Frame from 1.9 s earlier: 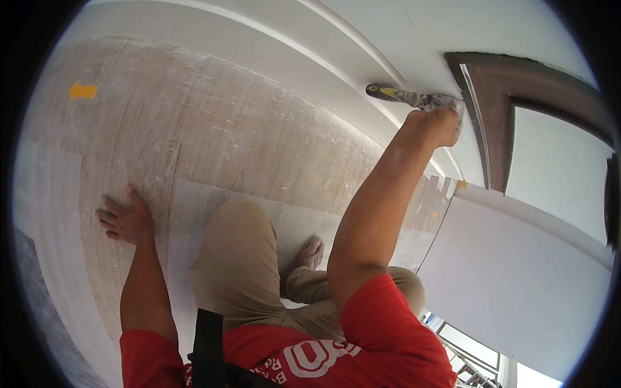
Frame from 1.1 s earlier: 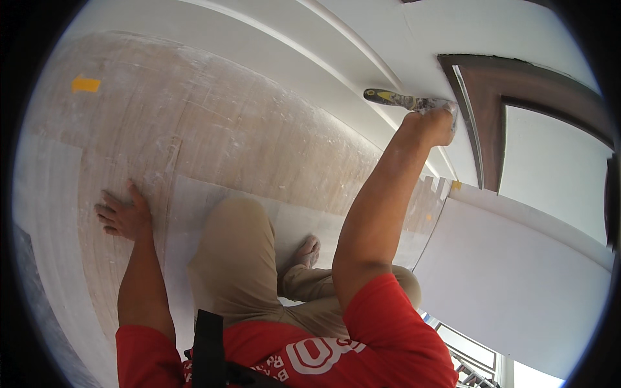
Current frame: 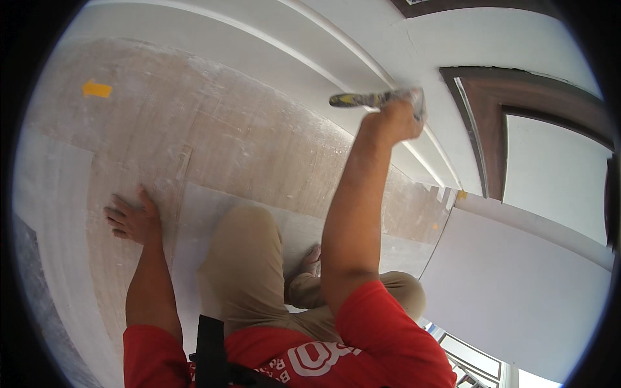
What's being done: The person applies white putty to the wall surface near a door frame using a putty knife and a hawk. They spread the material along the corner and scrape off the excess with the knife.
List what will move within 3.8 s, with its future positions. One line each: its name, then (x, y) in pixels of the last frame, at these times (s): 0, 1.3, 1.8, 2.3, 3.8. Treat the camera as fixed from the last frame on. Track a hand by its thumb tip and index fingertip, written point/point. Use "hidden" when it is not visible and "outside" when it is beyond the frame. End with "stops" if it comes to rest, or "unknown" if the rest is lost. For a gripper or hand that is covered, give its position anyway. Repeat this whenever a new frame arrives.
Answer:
putty knife with black and yellow handle: (375, 100) (416, 118) (403, 124) (441, 171) (446, 164)
right hand: (420, 93)/(418, 92) (457, 121)/(457, 118) (443, 126)/(441, 121) (465, 176)/(463, 174) (471, 169)/(469, 168)

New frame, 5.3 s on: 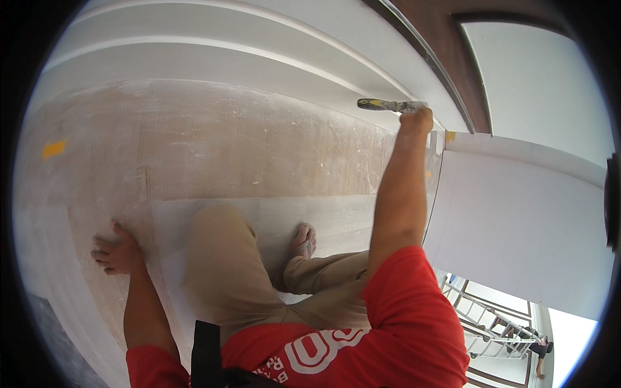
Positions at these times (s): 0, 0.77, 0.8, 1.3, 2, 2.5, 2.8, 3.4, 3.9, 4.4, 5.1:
putty knife with black and yellow handle: (392, 106) (445, 136) (446, 136) (441, 129) (435, 133) (444, 133) (439, 128) (442, 130) (440, 130) (433, 123) (418, 106)
right hand: (422, 102)/(422, 101) (465, 137)/(466, 136) (467, 137)/(466, 135) (465, 130)/(463, 129) (455, 133)/(456, 133) (466, 132)/(465, 134) (461, 126)/(462, 127) (465, 129)/(465, 131) (462, 129)/(461, 132) (459, 119)/(459, 122) (448, 102)/(449, 103)

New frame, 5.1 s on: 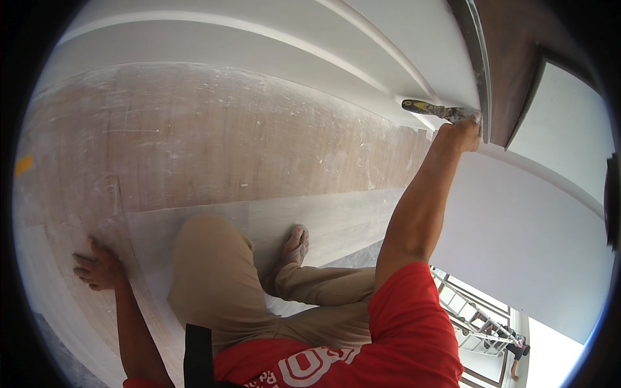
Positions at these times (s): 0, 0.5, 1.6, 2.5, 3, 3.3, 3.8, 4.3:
putty knife with black and yellow handle: (440, 111) (430, 111) (438, 112) (407, 77) (438, 114) (439, 112) (413, 90) (379, 58)
right hand: (475, 114)/(473, 114) (466, 116)/(462, 112) (476, 111)/(475, 113) (463, 78)/(461, 77) (461, 118)/(464, 121) (468, 113)/(468, 114) (473, 87)/(475, 97) (458, 58)/(461, 63)

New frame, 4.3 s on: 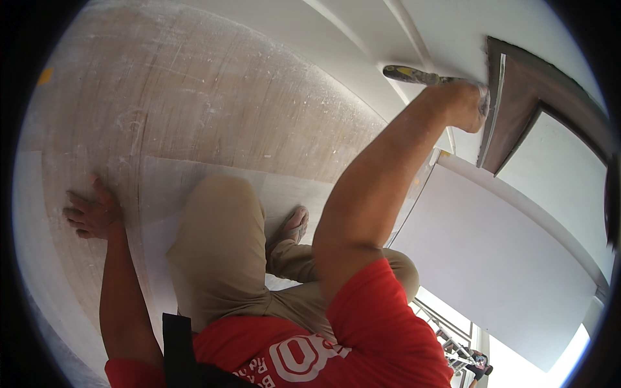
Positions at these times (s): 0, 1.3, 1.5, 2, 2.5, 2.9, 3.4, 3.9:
putty knife with black and yellow handle: (431, 80) (297, 155) stops
right hand: (479, 94)/(480, 97) (373, 125)/(370, 127) (455, 139)/(451, 136) (478, 83)/(480, 94) (391, 22)/(457, 23) (436, 58)/(477, 60) (440, 62)/(467, 51) (458, 127)/(466, 132)

